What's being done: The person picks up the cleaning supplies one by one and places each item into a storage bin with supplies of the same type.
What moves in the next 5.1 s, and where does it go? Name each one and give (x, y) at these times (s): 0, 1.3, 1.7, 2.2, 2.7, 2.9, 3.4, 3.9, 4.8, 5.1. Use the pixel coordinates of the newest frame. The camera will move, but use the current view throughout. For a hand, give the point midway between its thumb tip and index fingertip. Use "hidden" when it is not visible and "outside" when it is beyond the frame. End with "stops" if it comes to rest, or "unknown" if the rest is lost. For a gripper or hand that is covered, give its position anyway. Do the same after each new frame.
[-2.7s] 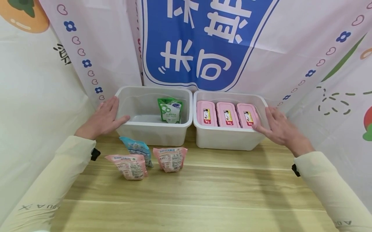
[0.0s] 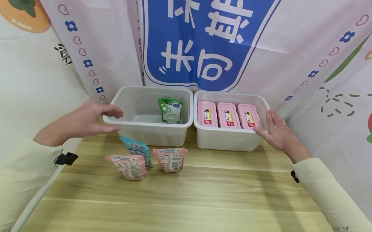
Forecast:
left hand: (116, 124) (122, 140) (124, 142) (124, 143) (124, 143) (125, 143) (126, 142) (127, 140) (126, 137) (124, 135)

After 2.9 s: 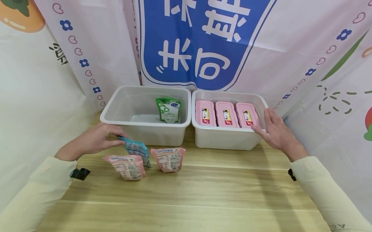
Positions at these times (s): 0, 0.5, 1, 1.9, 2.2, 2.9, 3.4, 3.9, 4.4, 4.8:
blue refill pouch: (137, 149) (138, 148) (138, 149) (137, 146) (135, 144) (132, 137) (129, 128) (128, 115) (130, 100) (131, 91)
left hand: (122, 144) (123, 142) (124, 141) (124, 138) (121, 135) (117, 125) (113, 114) (110, 99) (112, 82) (113, 72)

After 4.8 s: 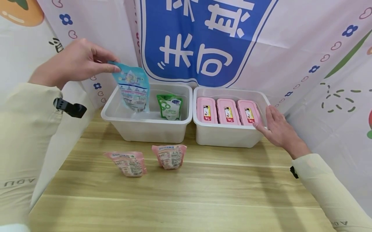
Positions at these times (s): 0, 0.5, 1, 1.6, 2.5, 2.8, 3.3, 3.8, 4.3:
blue refill pouch: (133, 87) (132, 82) (134, 84) (138, 89) (141, 94) (142, 95) (144, 97) (145, 100) (145, 101)
left hand: (114, 68) (113, 63) (119, 69) (124, 74) (128, 81) (130, 82) (132, 86) (134, 88) (134, 90)

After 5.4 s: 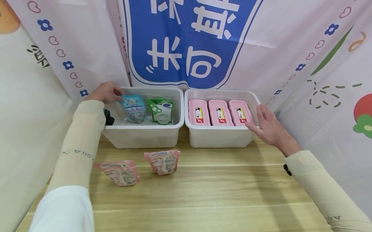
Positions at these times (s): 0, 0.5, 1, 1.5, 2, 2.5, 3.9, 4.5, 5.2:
left hand: (119, 98) (117, 96) (107, 91) (96, 92) (93, 101) (99, 117) (109, 164) (113, 168) (112, 167)

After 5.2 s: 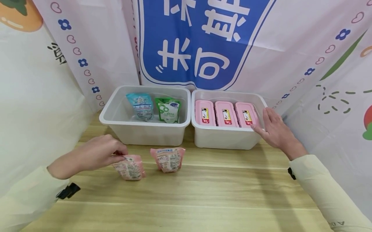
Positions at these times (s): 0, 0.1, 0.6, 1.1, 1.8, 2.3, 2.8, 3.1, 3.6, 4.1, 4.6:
pink refill pouch: (129, 167) (129, 166) (129, 161) (128, 155) (126, 142) (125, 125) (127, 109) (128, 99) (127, 88) (130, 89) (131, 96)
left hand: (121, 161) (121, 161) (121, 156) (122, 149) (118, 134) (118, 116) (120, 97) (120, 85) (118, 73) (122, 77) (123, 85)

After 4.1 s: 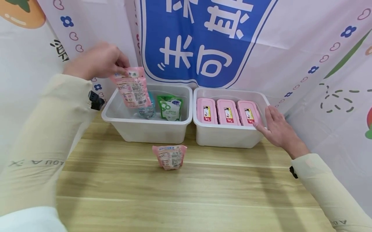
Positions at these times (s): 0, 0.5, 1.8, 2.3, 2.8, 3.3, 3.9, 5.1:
pink refill pouch: (132, 87) (133, 94) (135, 103) (137, 107) (138, 109) stops
left hand: (124, 75) (125, 83) (129, 94) (131, 98) (132, 102) (134, 103) (134, 106) (131, 102)

